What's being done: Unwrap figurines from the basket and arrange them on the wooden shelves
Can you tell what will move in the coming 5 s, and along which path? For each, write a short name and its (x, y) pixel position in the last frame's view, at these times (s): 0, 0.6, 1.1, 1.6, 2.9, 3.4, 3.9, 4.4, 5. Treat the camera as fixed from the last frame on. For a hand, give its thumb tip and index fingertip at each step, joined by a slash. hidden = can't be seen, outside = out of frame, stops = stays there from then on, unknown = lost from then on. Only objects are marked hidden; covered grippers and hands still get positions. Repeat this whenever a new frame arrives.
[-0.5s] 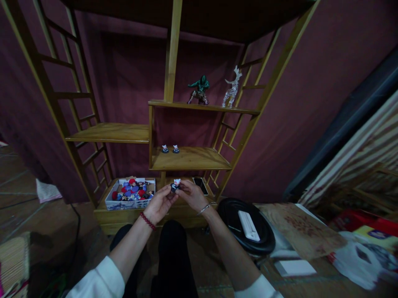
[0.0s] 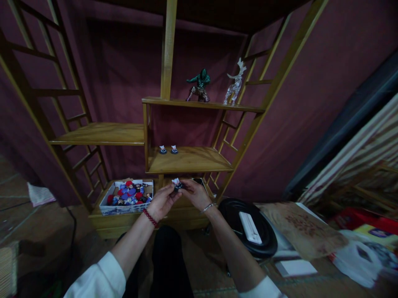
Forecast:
small white cat figurine on dark base: (177, 184) (180, 180) (184, 182) (188, 176) (195, 160) (195, 155) (193, 151) stops
left hand: (175, 186)/(176, 185) (179, 185)/(180, 182) (183, 185)/(185, 184) (186, 180)/(188, 177) (187, 166)/(191, 160) (189, 163)/(193, 156) (192, 161)/(192, 154) stops
right hand: (179, 190)/(177, 182) (182, 186)/(180, 179) (185, 184)/(183, 179) (186, 184)/(186, 175) (193, 165)/(193, 160) (194, 160)/(194, 156) (192, 155)/(193, 153) stops

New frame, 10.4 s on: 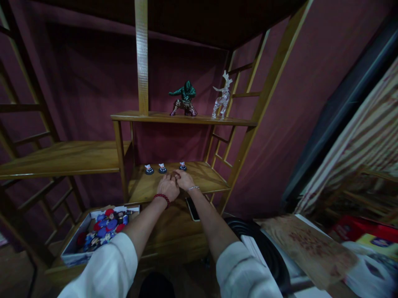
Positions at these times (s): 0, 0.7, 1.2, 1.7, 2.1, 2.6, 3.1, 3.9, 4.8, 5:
left hand: (177, 183)/(175, 177) (170, 180)/(165, 174) (170, 179)/(166, 174) (170, 180)/(170, 176) (170, 179)/(170, 176) (171, 179)/(169, 174) (171, 179)/(169, 175) (170, 180)/(169, 177) (168, 181)/(168, 178) (168, 183)/(169, 180)

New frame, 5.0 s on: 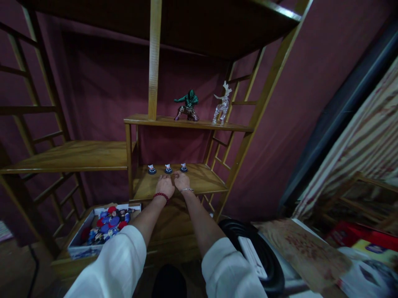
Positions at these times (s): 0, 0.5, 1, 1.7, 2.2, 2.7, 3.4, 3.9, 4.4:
left hand: (170, 183)/(171, 180) (171, 190)/(173, 186) (168, 202)/(171, 194) (145, 231)/(153, 219) (122, 244)/(128, 235) (121, 244)/(125, 235) (118, 253)/(123, 238) (122, 245)/(124, 237) unknown
right hand: (178, 177)/(173, 175) (174, 183)/(170, 181) (172, 193)/(167, 192) (154, 220)/(148, 218) (125, 238)/(121, 238) (123, 239)/(118, 238) (127, 249)/(122, 244) (127, 247)/(122, 241) (129, 246)/(123, 240)

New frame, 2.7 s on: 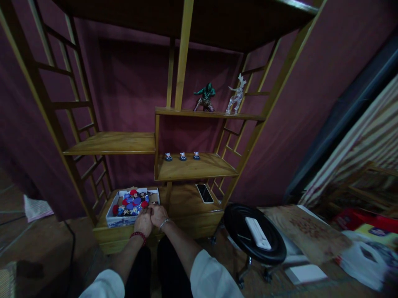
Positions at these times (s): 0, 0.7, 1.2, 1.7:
right hand: (151, 212)/(147, 211) (154, 220)/(150, 216) stops

